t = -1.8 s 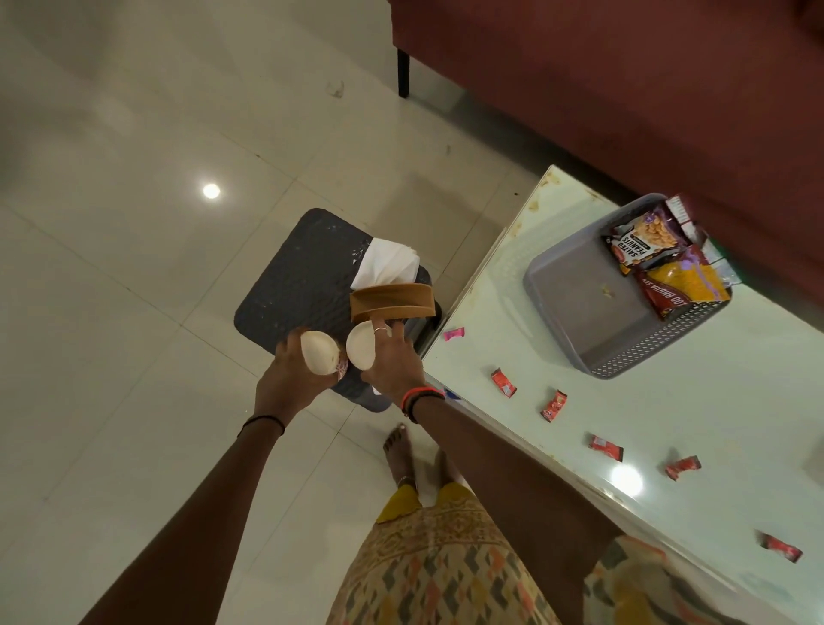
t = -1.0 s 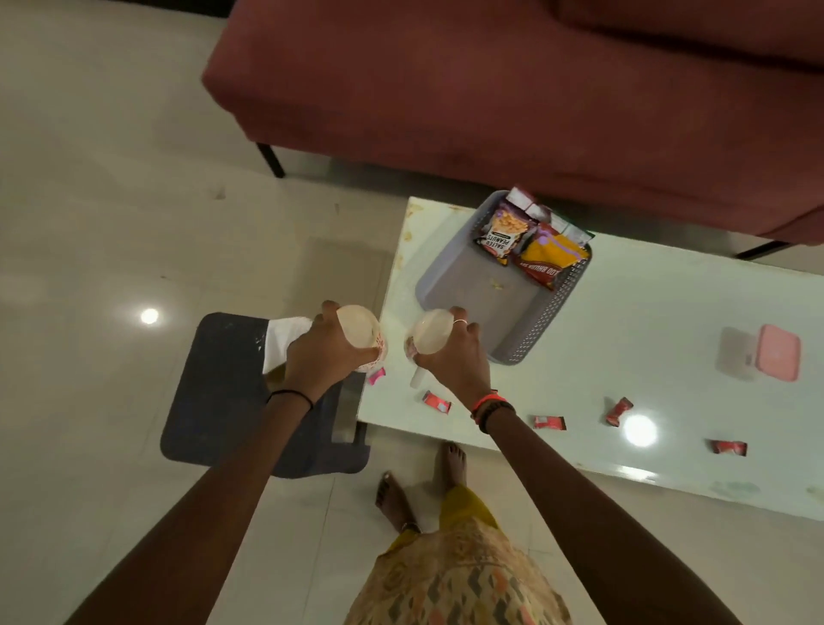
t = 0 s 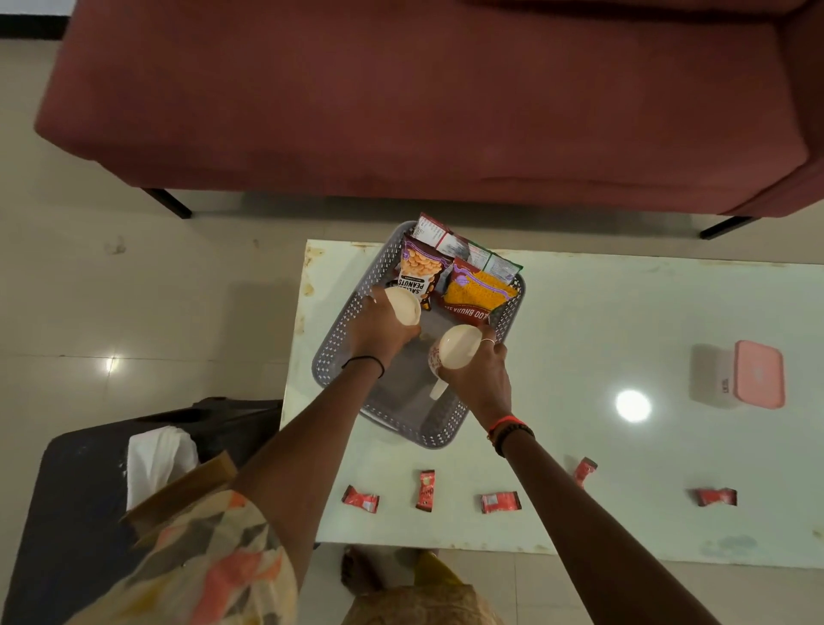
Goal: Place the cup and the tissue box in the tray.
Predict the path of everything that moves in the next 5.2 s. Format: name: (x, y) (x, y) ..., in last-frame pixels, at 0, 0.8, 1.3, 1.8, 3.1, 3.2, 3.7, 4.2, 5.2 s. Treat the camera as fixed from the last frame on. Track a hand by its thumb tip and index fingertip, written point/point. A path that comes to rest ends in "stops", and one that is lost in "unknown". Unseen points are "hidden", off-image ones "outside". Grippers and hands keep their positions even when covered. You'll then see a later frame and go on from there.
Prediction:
white floral mug: (457, 349) (447, 330) (448, 321) (452, 327) stops
brown wooden tissue holder: (180, 494) (180, 494) (180, 494) (180, 494) (199, 505) (228, 477) (364, 371) (392, 370) (366, 359)
left hand: (421, 329)/(378, 290) (429, 298)/(386, 274) (386, 291)/(357, 275) (266, 378)/(255, 355) (156, 549)/(145, 507) (173, 521)/(168, 478) (317, 377)/(329, 343) (359, 364)/(375, 337) (197, 384)/(182, 360)
right hand: (435, 367)/(483, 326) (427, 349)/(467, 314) (426, 344)/(475, 301) (385, 338)/(419, 295) (212, 514)/(217, 491) (233, 500)/(240, 471) (377, 401)/(389, 378) (404, 390)/(415, 373) (364, 376)/(364, 374)

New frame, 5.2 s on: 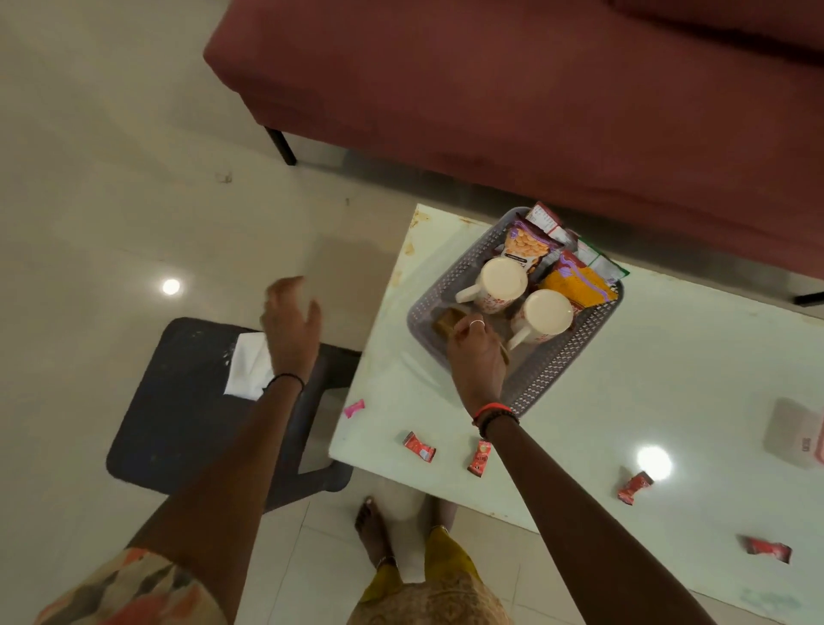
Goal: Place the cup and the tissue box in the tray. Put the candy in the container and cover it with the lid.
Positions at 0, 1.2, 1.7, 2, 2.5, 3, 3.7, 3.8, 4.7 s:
brown wooden tissue holder: (452, 325) (462, 345) (462, 345) (462, 345) (462, 345) (462, 343) (464, 343) (464, 342) (471, 344)
white tissue: (250, 365) (274, 369) (322, 369) (390, 339) (473, 328) (467, 337) (471, 340) stops
left hand: (312, 304)/(304, 280) (264, 361)/(256, 359) (326, 339)/(329, 323) (381, 319)/(381, 297) (451, 313)/(450, 301) (450, 313)/(457, 310) (436, 313)/(448, 310) (430, 313)/(441, 306) (426, 335)/(439, 349)
right hand: (459, 335)/(458, 333) (281, 344)/(285, 347) (333, 320)/(343, 329) (386, 348)/(408, 346) (487, 337)/(500, 333) (486, 355)/(490, 349) (486, 352)/(492, 346) (493, 351)/(498, 348) (578, 230)/(583, 250)

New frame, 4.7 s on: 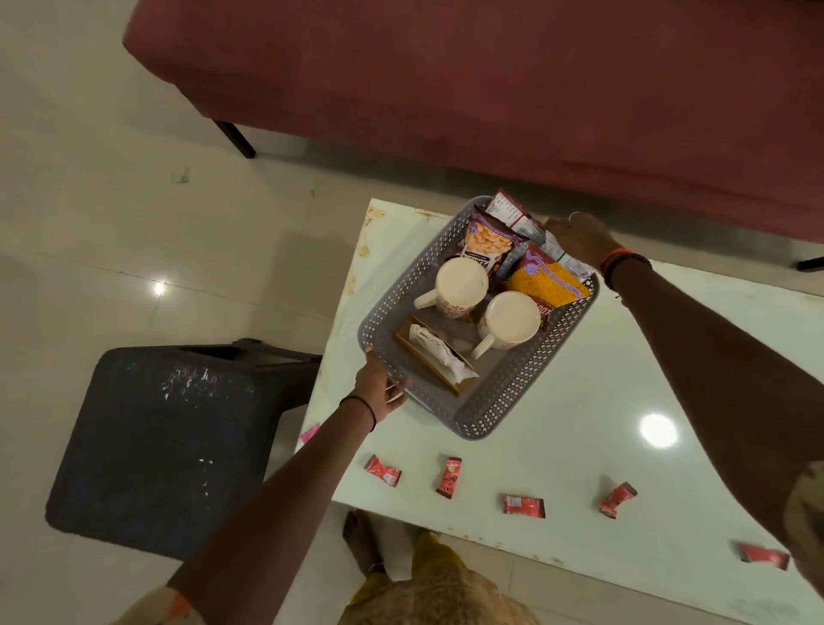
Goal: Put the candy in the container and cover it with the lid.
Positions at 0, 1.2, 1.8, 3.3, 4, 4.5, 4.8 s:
white floral mug: (460, 286) (452, 311) (506, 427) (688, 368) (673, 366) stops
white floral mug: (510, 321) (494, 360) (541, 522) (694, 434) (682, 433) stops
brown wooden tissue holder: (435, 357) (407, 377) (417, 484) (599, 383) (581, 375) stops
white tissue: (440, 353) (412, 375) (426, 494) (618, 389) (602, 380) stops
gray perforated plastic tray: (478, 318) (463, 351) (501, 492) (679, 406) (663, 402) stops
left hand: (384, 351)/(401, 365) (344, 346)/(356, 371) (355, 425)/(358, 487) (572, 327)/(578, 351) (565, 332)/(537, 342) (757, 453)/(747, 442) outside
right hand: (548, 221)/(557, 242) (548, 255)/(565, 276) (671, 420)/(690, 442) outside outside/(814, 435) outside outside

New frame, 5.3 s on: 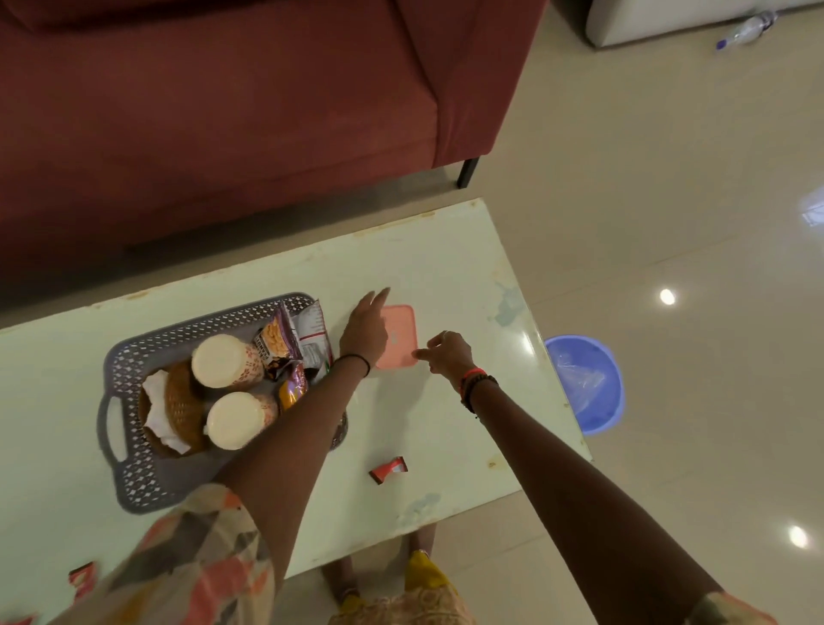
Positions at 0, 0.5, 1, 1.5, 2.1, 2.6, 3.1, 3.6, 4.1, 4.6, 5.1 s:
small clear plastic container: (395, 341) (410, 341) (418, 350) (421, 350) (409, 349) stops
pink container lid: (397, 336) (411, 336) (420, 345) (422, 345) (421, 315) (426, 274) stops
red wrapped candy: outside outside outside outside outside outside outside outside outside (5, 624) outside
red wrapped candy: (82, 580) (82, 580) (82, 580) (82, 580) (82, 580) (82, 580) (82, 580) (82, 580) (82, 580) (82, 580) (65, 583)
left hand: (377, 321)/(384, 291) (393, 331)/(375, 334) (406, 360)/(386, 335) (409, 360)/(398, 342) (375, 361)/(366, 326) (376, 342)/(368, 311) (372, 342)/(366, 319) (207, 422)/(209, 403) outside outside outside
right hand: (415, 353)/(429, 349) (448, 345)/(449, 337) (447, 343)/(459, 333) (444, 341)/(460, 332) (440, 303)/(443, 302) (433, 288)/(428, 279) (405, 312)/(408, 308) (275, 391)/(274, 388) (86, 557)/(80, 571) (56, 592)/(70, 559) (68, 591)/(67, 558)

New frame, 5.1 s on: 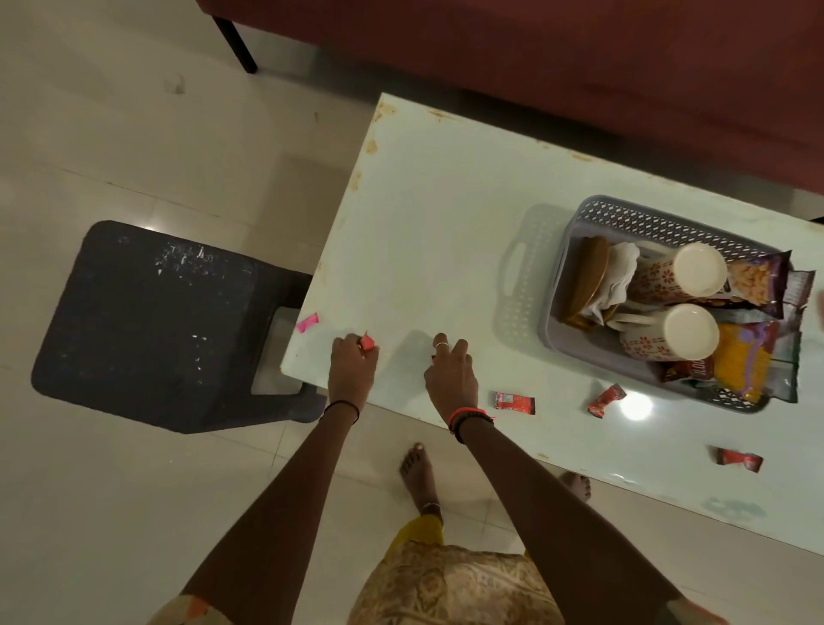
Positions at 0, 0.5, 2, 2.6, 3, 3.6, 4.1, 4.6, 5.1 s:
small pink wrapped candy: (306, 322) (297, 320) hidden hidden hidden (804, 358) stops
red wrapped candy: (367, 343) (317, 325) (737, 314) (811, 355) (818, 354) (822, 368) stops
red wrapped candy: (435, 360) (440, 357) outside outside outside stops
red wrapped candy: (515, 403) (515, 403) (515, 403) (515, 403) (515, 403) (515, 403) (515, 403) (526, 415) (676, 439)
red wrapped candy: (606, 401) (606, 401) (606, 401) (606, 401) (606, 401) (606, 401) (606, 401) (598, 415) (741, 442)
left hand: (371, 346)/(361, 346) (318, 327)/(313, 318) (780, 326)/(761, 318) outside outside outside (573, 453)/(584, 430) (535, 425)/(528, 405) (695, 451)/(683, 424)
right hand: (442, 368)/(438, 341) (443, 369)/(440, 345) outside outside outside outside (690, 435)/(675, 421) (625, 426)/(605, 405) (740, 435)/(735, 436)

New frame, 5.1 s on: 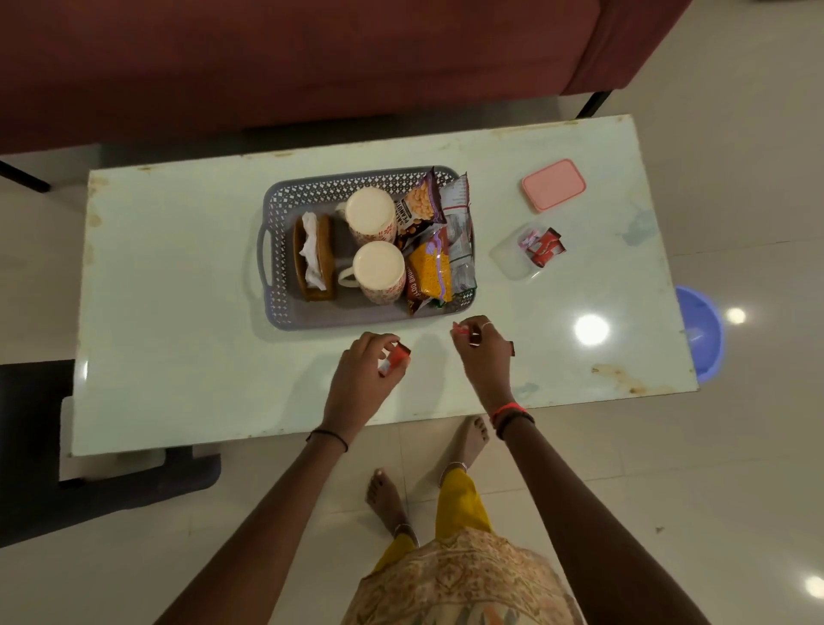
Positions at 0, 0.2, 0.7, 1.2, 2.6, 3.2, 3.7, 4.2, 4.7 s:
pink container lid: (552, 184) (552, 184) (552, 184) (552, 184) (552, 184) (551, 182) (554, 187) (592, 164) (563, 229)
red wrapped candy: (395, 356) (453, 351) (514, 295) (540, 232) hidden hidden hidden hidden hidden
red wrapped candy: (466, 334) (540, 286) (542, 235) hidden hidden hidden hidden hidden hidden
red wrapped candy: (510, 348) (510, 348) (510, 348) (492, 351) hidden hidden hidden hidden hidden
left hand: (406, 359)/(396, 341) (469, 354)/(460, 335) (534, 290)/(525, 270) (557, 232)/(551, 214) (518, 232)/(514, 248) (530, 251)/(514, 255) (532, 251)/(517, 252) (528, 236)/(519, 237) (537, 222)/(543, 236)
right hand: (458, 328)/(460, 330) (532, 279)/(533, 284) (569, 253)/(566, 254) (505, 346)/(496, 328) (604, 201)/(583, 193) (578, 180)/(554, 160) (574, 198)/(563, 189) (629, 147)/(609, 138) (580, 203)/(570, 203)

